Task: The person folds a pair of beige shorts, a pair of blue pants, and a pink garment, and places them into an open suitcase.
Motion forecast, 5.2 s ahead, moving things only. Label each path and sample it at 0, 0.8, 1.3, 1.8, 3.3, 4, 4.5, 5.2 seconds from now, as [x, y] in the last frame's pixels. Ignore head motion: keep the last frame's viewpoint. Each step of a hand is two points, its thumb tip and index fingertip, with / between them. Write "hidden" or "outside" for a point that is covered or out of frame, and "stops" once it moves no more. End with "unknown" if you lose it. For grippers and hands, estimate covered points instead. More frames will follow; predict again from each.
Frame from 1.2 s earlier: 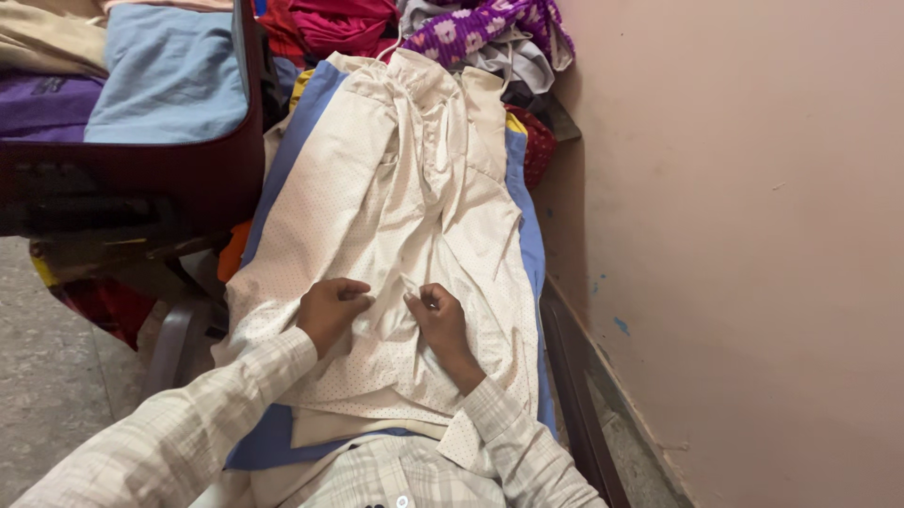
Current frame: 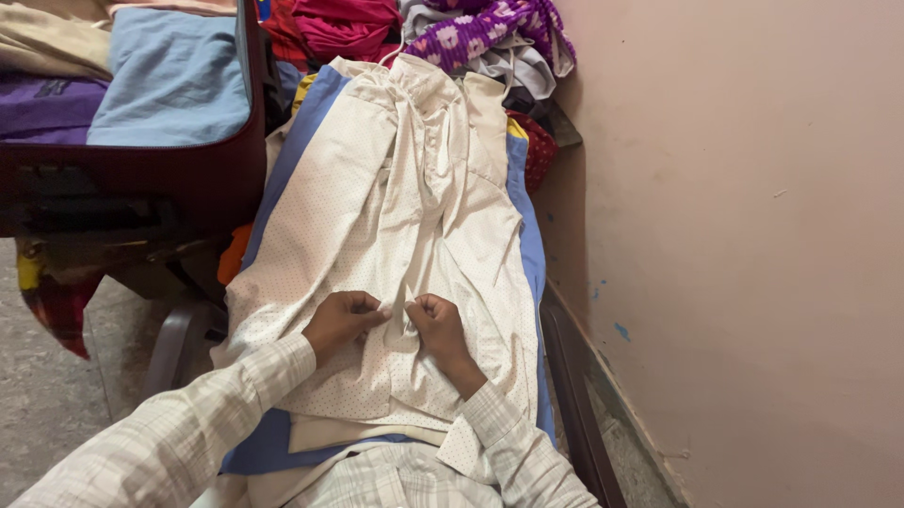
right hand: [408, 307]/[405, 315] [393, 322]/[395, 326] [401, 312]/[404, 320] [400, 313]/[400, 314] [408, 311]/[401, 312] [397, 322]/[398, 314] [391, 327]/[395, 317] [390, 328]/[395, 318]

